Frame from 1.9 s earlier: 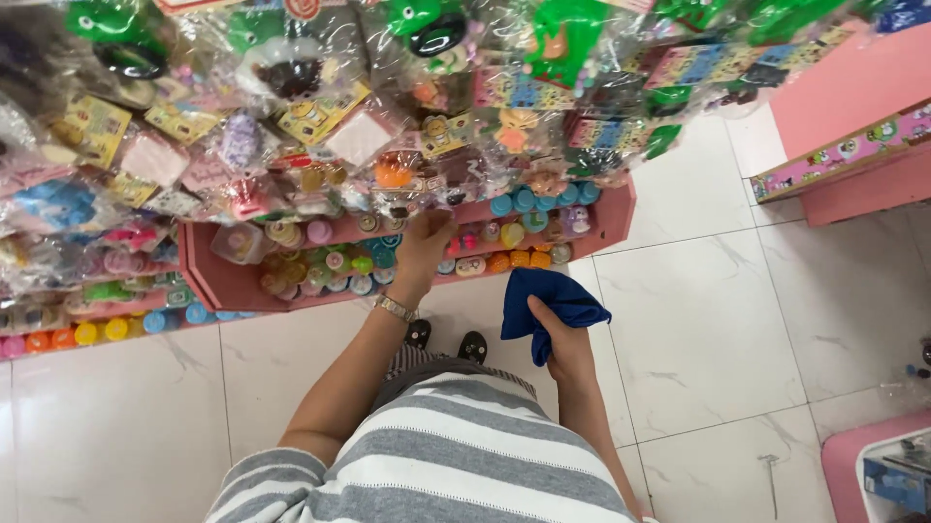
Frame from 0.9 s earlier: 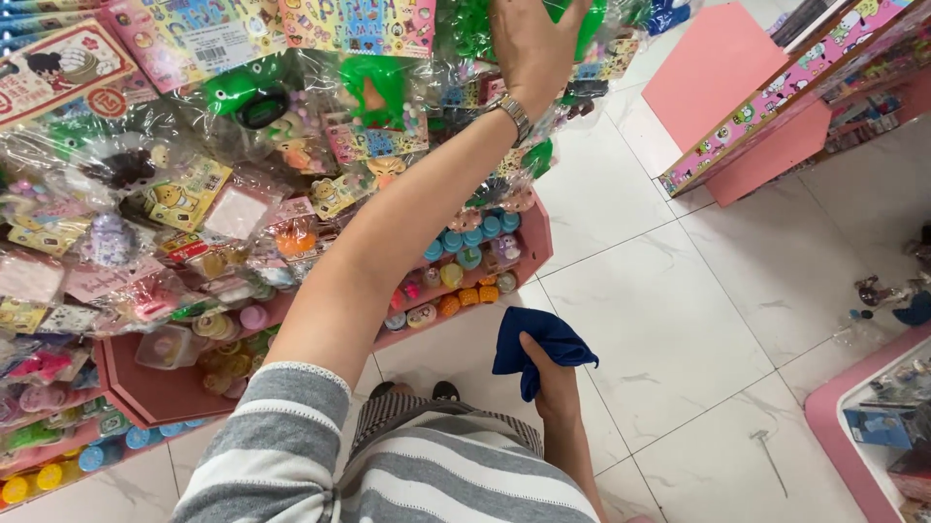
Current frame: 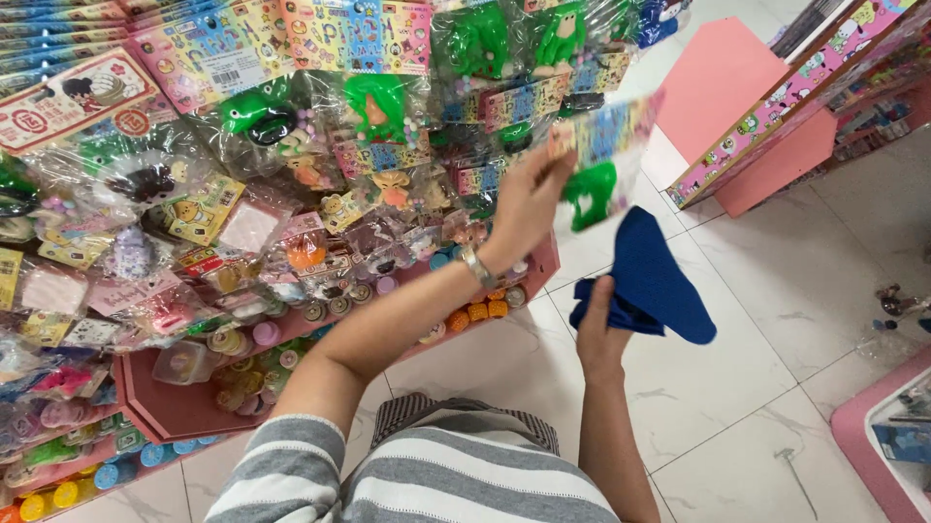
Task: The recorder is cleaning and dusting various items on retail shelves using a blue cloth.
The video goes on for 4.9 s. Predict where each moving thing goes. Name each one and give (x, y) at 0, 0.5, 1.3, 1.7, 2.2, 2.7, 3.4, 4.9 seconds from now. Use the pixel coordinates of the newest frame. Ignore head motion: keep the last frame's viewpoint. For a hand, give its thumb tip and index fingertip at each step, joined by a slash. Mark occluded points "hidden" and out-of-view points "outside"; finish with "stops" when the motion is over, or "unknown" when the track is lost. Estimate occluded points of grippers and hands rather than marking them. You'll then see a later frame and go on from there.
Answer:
blue cloth: (650, 283) (645, 246) (601, 306) (601, 317) (600, 318) (526, 329) (417, 361) (182, 433)
green toy packet with pastel header: (599, 163) (569, 255) (558, 242) (581, 46) (549, 28) (575, 47) hidden hidden
left hand: (570, 160)/(577, 158) (544, 260)/(545, 253) (544, 211)/(543, 212) (566, 2)/(550, 33) outside/(514, 14) (506, 256)/(504, 260) outside outside
right hand: (608, 280)/(611, 266) (636, 236)/(622, 223) (577, 296)/(589, 278) (594, 308)/(601, 293) (594, 309)/(595, 296) (524, 323)/(524, 306) (431, 332)/(404, 342) (174, 427)/(168, 421)

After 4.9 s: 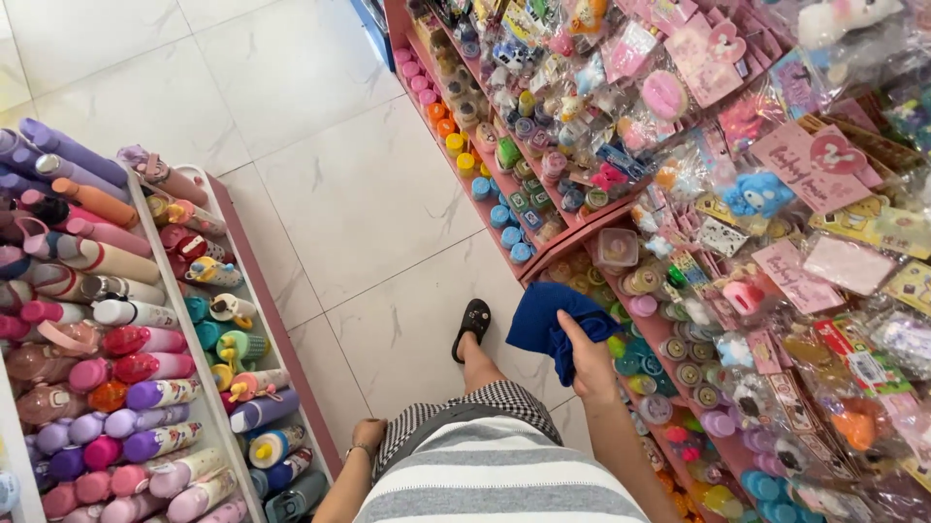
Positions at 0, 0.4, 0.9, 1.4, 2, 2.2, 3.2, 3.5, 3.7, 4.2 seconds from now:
blue cloth: (557, 323) (551, 247) (584, 201) (563, 180) (525, 91) (538, 14) outside outside outside outside
red and white toy packet with yellow header: hidden hidden outside outside outside outside outside outside outside (413, 49)
left hand: (389, 416)/(387, 418) (374, 368)/(373, 372) (400, 305)/(396, 308) (374, 307)/(373, 307) (335, 226)/(331, 228) (323, 219)/(324, 224) (386, 118)/(387, 119) (400, 73)/(405, 77) (400, 18)/(393, 2) (396, 27)/(412, 39)
right hand: (562, 316)/(561, 306) (553, 239)/(553, 230) (571, 209)/(585, 209) (570, 202)/(575, 180) (517, 113)/(528, 109) (530, 39)/outside outside outside outside outside

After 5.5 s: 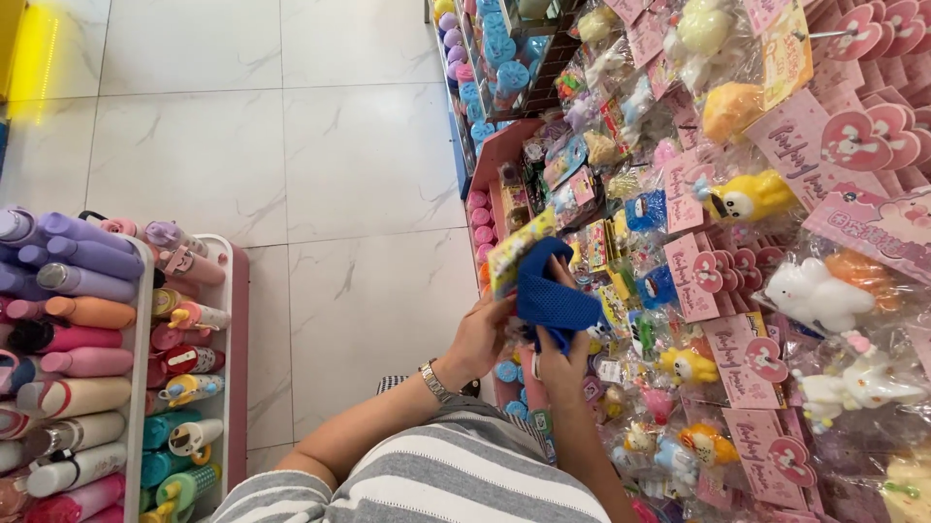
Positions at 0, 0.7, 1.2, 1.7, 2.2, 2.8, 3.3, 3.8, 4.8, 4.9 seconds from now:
blue cloth: (553, 295) (548, 289) (575, 322) (583, 336) (611, 337) (599, 348) (600, 359) (614, 369) (527, 328) (499, 302)
red and white toy packet with yellow header: (518, 270) (518, 266) (507, 255) (556, 312) (535, 296) (601, 252) (595, 237) (632, 273) (701, 350) (701, 350)
left hand: (509, 299)/(524, 280) (512, 288)/(529, 304) (474, 242)/(514, 254) (536, 294)/(538, 289) (513, 276)/(530, 291) (598, 229)/(594, 241) (598, 212)/(599, 222) (639, 249)/(633, 257) (503, 297)/(506, 296) (477, 269)/(481, 269)
right hand: (534, 320)/(553, 284) (524, 318)/(558, 259) (584, 325)/(589, 310) (558, 336)/(569, 311) (618, 328)/(609, 308) (609, 344)/(620, 336) (612, 359)/(623, 350) (626, 366)/(631, 356) (538, 318)/(535, 309) (508, 293)/(507, 285)

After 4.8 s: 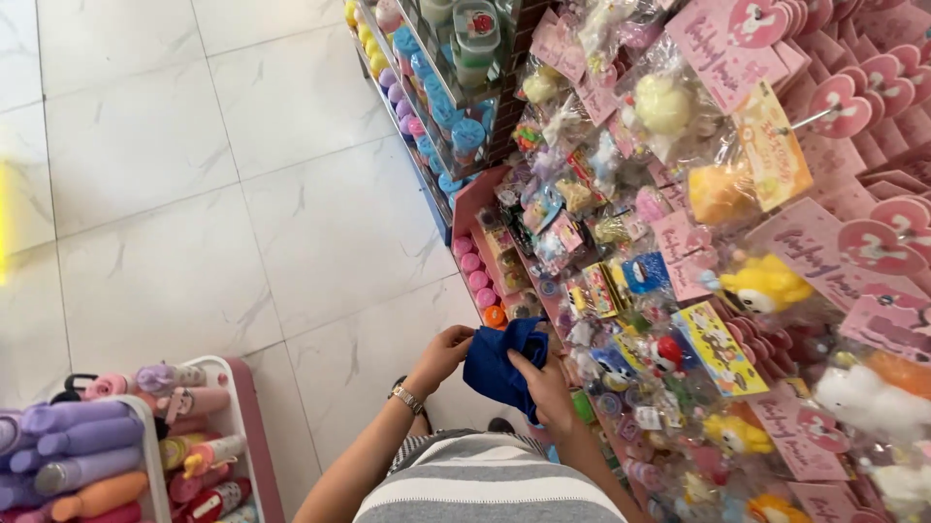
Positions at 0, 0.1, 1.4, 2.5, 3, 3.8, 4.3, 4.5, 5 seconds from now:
blue cloth: (503, 365) (471, 346) (482, 207) (498, 150) (445, 39) (485, 156) (480, 169) (480, 176) (480, 181)
pale yellow toy packet with pink header: (548, 70) (548, 70) (548, 70) (457, 71) (427, 35) (444, 85) (464, 62) (484, 17) (495, 4)
left hand: (474, 338)/(478, 335) (444, 317)/(448, 313) (501, 78)/(488, 66) (456, 63)/(469, 72) (429, 58)/(447, 69) (456, 101)/(461, 108) (480, 82)/(483, 88) (495, 37)/(497, 46) (511, 22)/(511, 32)
right hand: (511, 355)/(507, 345) (477, 337)/(475, 328) (491, 201)/(495, 197) (492, 146)/(499, 150) (411, 58)/(445, 9) (461, 141)/(484, 137) (479, 157)/(495, 158) (488, 167)/(498, 168) (488, 174)/(500, 173)

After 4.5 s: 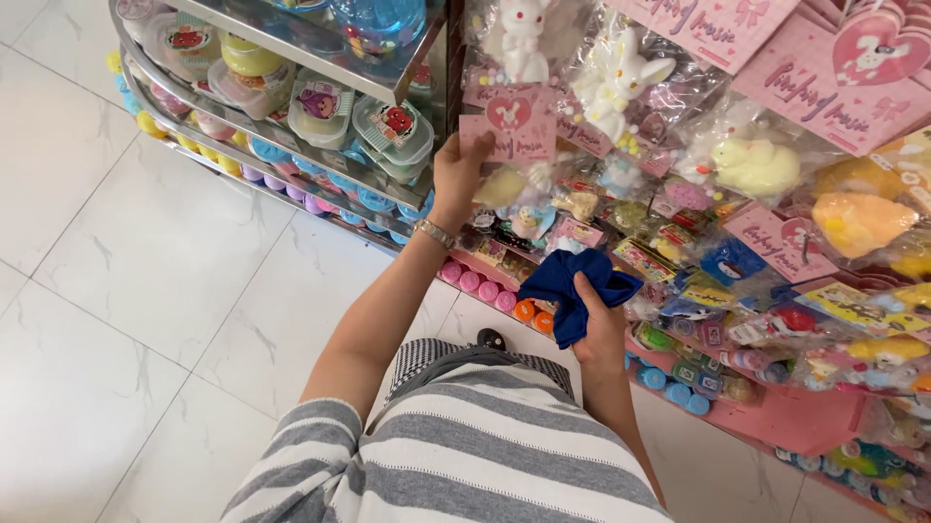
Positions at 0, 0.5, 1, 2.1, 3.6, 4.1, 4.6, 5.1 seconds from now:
blue cloth: (576, 291) (584, 298) (583, 303) (586, 315) (603, 309) stops
pale yellow toy packet with pink header: (506, 157) (496, 124) (489, 118) stops
white rabbit packet with pink header: (570, 144) (570, 144) (570, 144) (535, 134) (543, 160) (558, 154) (552, 158) (544, 160)
left hand: (486, 137)/(488, 139) (481, 100)/(480, 105) (528, 156)/(506, 129) (537, 136)/(499, 129) (520, 137)/(535, 137) (529, 142)/(547, 149) (541, 145)/(550, 142) (542, 161)/(532, 154)
right hand: (580, 279)/(586, 268) (588, 287)/(595, 275) (587, 291)/(593, 280) (593, 307)/(592, 301) (615, 300)/(614, 289) (611, 298)/(608, 291) (603, 293)/(607, 282) (607, 291)/(608, 279)

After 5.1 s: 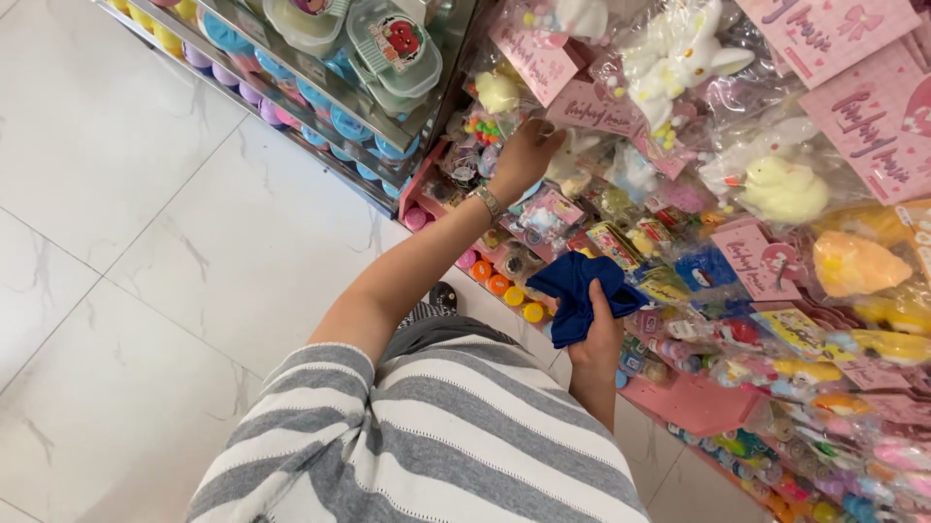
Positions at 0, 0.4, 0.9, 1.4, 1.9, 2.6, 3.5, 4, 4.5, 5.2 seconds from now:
blue cloth: (585, 293) (563, 289) (533, 289) (570, 236) (423, 226) (483, 201) (439, 191) (479, 270) (482, 279) (482, 263)
clear green tub with red cartoon sticker: (396, 44) (396, 44) (428, 71) (445, 181) (403, 189) (377, 196) (398, 223) (412, 209) (446, 215) (414, 115)
left hand: (563, 135)/(552, 124) (476, 140)/(420, 112) (462, 102)/(417, 58) (457, 234)/(433, 174) (422, 251)/(380, 191) (413, 236)/(341, 164) (441, 256)/(390, 181) (441, 248)/(387, 183) (474, 251)/(422, 189) (454, 143)/(382, 101)
right hand: (596, 284)/(598, 272) (573, 280)/(574, 267) (542, 278)/(545, 266) (572, 235)/(573, 214) (407, 274)/(407, 244) (479, 237)/(467, 215) (414, 241)/(418, 186) (485, 268)/(478, 258) (495, 249)/(473, 242) (500, 260)/(486, 249)

